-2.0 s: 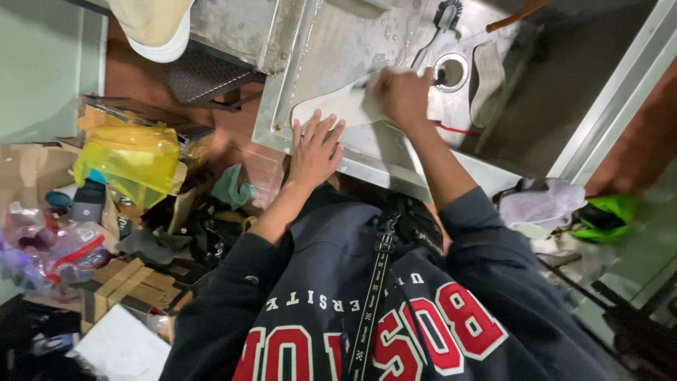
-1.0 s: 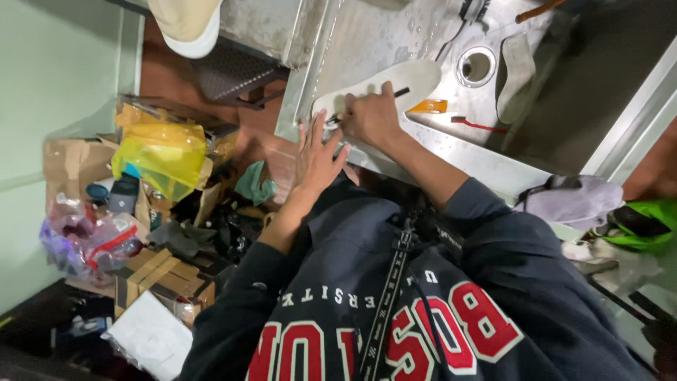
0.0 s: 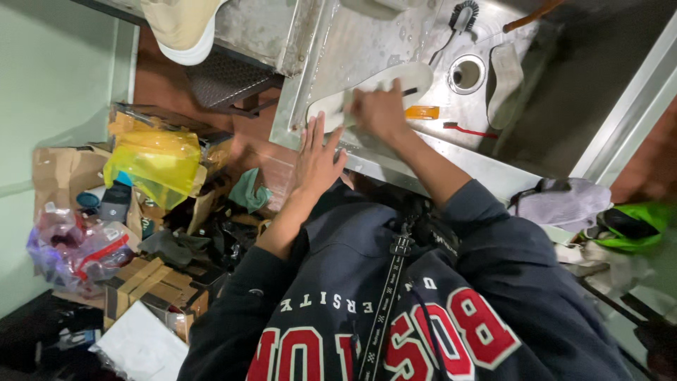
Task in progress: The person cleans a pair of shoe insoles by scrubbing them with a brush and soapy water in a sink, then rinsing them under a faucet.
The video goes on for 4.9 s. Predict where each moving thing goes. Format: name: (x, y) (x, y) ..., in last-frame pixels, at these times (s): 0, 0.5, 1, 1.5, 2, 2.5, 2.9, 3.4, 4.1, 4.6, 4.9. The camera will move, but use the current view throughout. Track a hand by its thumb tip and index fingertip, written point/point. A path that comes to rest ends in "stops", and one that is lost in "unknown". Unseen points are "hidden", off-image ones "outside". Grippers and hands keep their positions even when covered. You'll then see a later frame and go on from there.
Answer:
white shoe insole: (368, 91) (368, 94) (370, 95) (364, 78) (363, 75) (372, 89) (364, 97) (373, 109) stops
black toothbrush: (381, 101) (390, 99) (395, 121) (400, 101) (388, 113) (489, 95) (477, 136) (402, 125) (387, 105) (389, 108) (387, 92)
left hand: (343, 151)/(341, 126) (345, 151)/(343, 124) (347, 150)/(343, 123) (346, 145)/(346, 111) (341, 140)/(346, 114) (330, 122)/(340, 106) (321, 65)/(333, 59) (375, 143)/(363, 80) (372, 143)/(355, 69) stops
right hand: (359, 118)/(360, 112) (362, 116)/(364, 111) (376, 123)/(377, 124) (395, 106)/(396, 100) (373, 113)/(375, 112) (483, 99)/(492, 91) (473, 138)/(476, 134) (407, 141)/(394, 125) (394, 123)/(384, 103) (392, 131)/(381, 98) (393, 112)/(379, 83)

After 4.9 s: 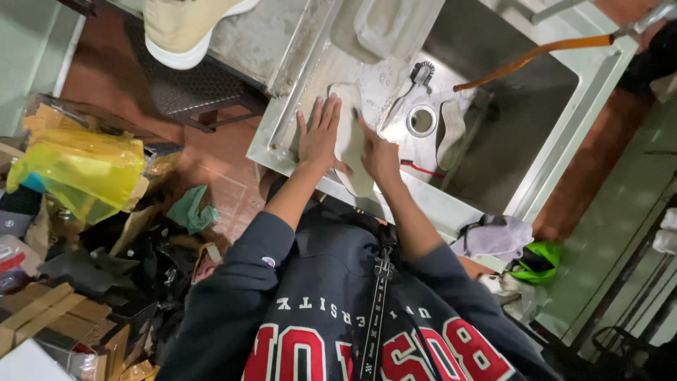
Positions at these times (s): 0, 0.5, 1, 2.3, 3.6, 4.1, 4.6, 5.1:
black toothbrush: (365, 127) (371, 121) (370, 127) (348, 126) (434, 145) (399, 79) stops
red toothbrush: (421, 168) (421, 168) (421, 168) (421, 168) (421, 168) (419, 165) (414, 174) (394, 125)
left hand: (345, 170)/(338, 100) (347, 171)/(339, 101) (343, 146)/(340, 83) (332, 134)/(334, 77) (340, 141)/(339, 107) (337, 142)/(328, 125) (354, 158)/(336, 119) (354, 135)/(344, 87)
right hand: (369, 145)/(359, 119) (371, 135)/(365, 109) (371, 154)/(361, 116) (350, 143)/(343, 113) (428, 158)/(430, 148) (414, 166)/(415, 160) (406, 165)/(414, 167) (401, 147)/(399, 135)

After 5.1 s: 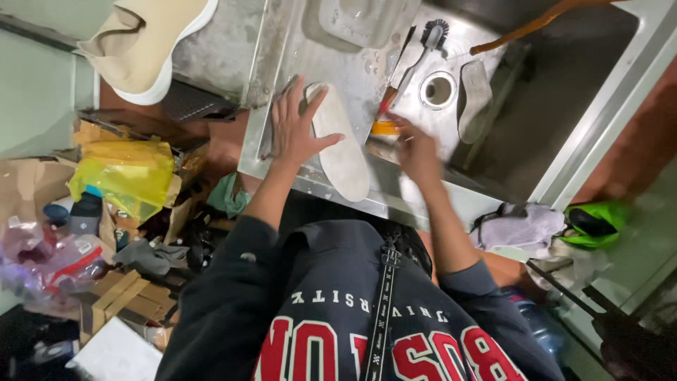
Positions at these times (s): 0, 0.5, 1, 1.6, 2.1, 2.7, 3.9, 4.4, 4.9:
red toothbrush: (391, 116) (342, 105) (338, 95) (354, 119) (343, 103) (341, 112) (340, 86) (342, 106) (336, 103)
left hand: (346, 136)/(326, 87) (347, 137)/(327, 74) (333, 128)/(325, 72) (346, 139)/(325, 71) (346, 135)/(323, 71) (330, 134)/(323, 75) (323, 124)/(325, 72) (324, 131)/(322, 71) (307, 126)/(320, 76)
right hand: (402, 140)/(399, 127) (356, 120)/(346, 95) (351, 111)/(340, 86) (362, 135)/(357, 115) (354, 120)/(346, 97) (348, 132)/(340, 98) (350, 100)/(342, 74) (343, 124)/(341, 89) (343, 125)/(336, 85)

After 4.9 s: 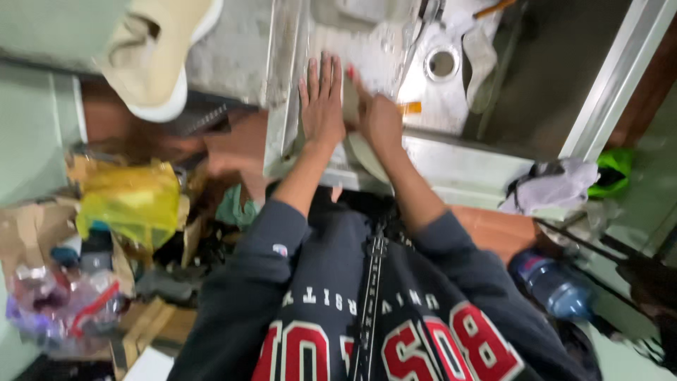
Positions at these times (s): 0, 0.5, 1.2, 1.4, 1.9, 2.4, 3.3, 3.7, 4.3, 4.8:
white shoe insole: (355, 123) (355, 121) (357, 123) (359, 120) (359, 123) (362, 117) (370, 123) (369, 123) (375, 82) (378, 86)
red toothbrush: (359, 86) (358, 97) (358, 90) (364, 104) (361, 77) (370, 80) (466, 168) (419, 159) (408, 112) (372, 125)
left hand: (327, 117)/(336, 60) (329, 105)/(334, 52) (341, 118)/(336, 53) (356, 121)/(335, 51) (346, 114)/(335, 50) (354, 126)/(335, 49) (370, 108)/(335, 37) (346, 78)/(347, 67) (332, 139)/(333, 113) (335, 141)/(340, 111)
right hand: (365, 109)/(353, 67) (357, 119)/(349, 77) (361, 112)/(355, 80) (368, 123)/(356, 86) (371, 90)/(357, 62) (372, 108)/(368, 70) (463, 171)/(467, 158) (400, 164)/(413, 167) (395, 116)/(392, 109) (355, 135)/(359, 133)

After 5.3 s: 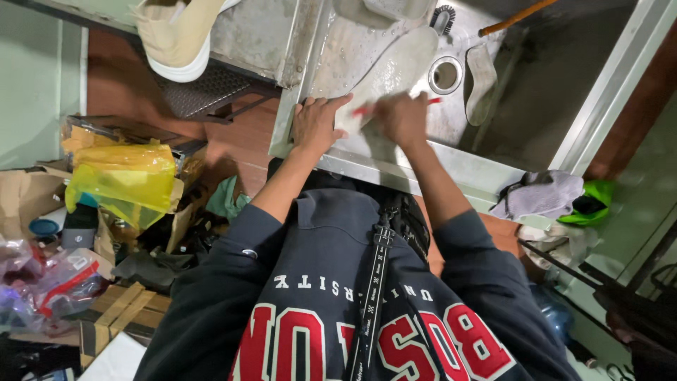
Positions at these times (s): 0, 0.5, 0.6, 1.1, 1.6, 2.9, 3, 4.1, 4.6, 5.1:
white shoe insole: (388, 78) (389, 75) (388, 76) (387, 72) (386, 71) (387, 67) (388, 74) (377, 93) (386, 121) (377, 117)
red toothbrush: (396, 106) (396, 106) (386, 120) (410, 118) (417, 101) (392, 100) (398, 106) (408, 107) (464, 115) (392, 102)
left hand: (344, 135)/(350, 99) (344, 134)/(350, 98) (345, 133)/(348, 97) (345, 133)/(348, 96) (346, 133)/(348, 97) (337, 131)/(342, 102) (338, 134)/(343, 102) (341, 137)/(347, 107) (331, 96)/(349, 85) (361, 114)/(345, 71)
right hand: (382, 114)/(380, 114) (380, 112)/(378, 110) (367, 129)/(368, 126) (391, 111)/(393, 119) (408, 102)/(407, 100) (373, 113)/(374, 123) (379, 109)/(381, 116) (392, 118)/(386, 109) (450, 111)/(457, 106) (371, 105)/(375, 101)

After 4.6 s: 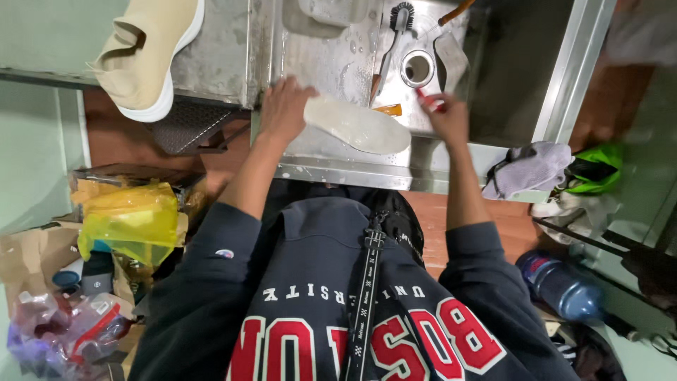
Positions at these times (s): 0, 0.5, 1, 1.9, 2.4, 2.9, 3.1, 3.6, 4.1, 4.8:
white shoe insole: (355, 125) (346, 122) (352, 121) (352, 123) (352, 119) (349, 119) (353, 121) (347, 113) (359, 116) (334, 122)
red toothbrush: (434, 105) (358, 106) (362, 80) (356, 84) (373, 80) (365, 87) (372, 90) (377, 105) (444, 105) (362, 113)
left hand: (298, 110)/(313, 97) (331, 123)/(306, 84) (336, 123)/(307, 84) (336, 127)/(308, 85) (338, 125)/(307, 83) (337, 127)/(307, 85) (338, 125)/(307, 84) (337, 122)/(308, 84) (338, 120)/(309, 80) (340, 137)/(327, 102)
right hand: (419, 104)/(426, 98) (338, 112)/(342, 108) (353, 92)/(349, 91) (345, 92)/(349, 94) (363, 85)/(362, 94) (353, 98)/(353, 97) (350, 96)/(360, 100) (352, 115)/(366, 113) (428, 92)/(438, 104) (356, 117)/(353, 106)

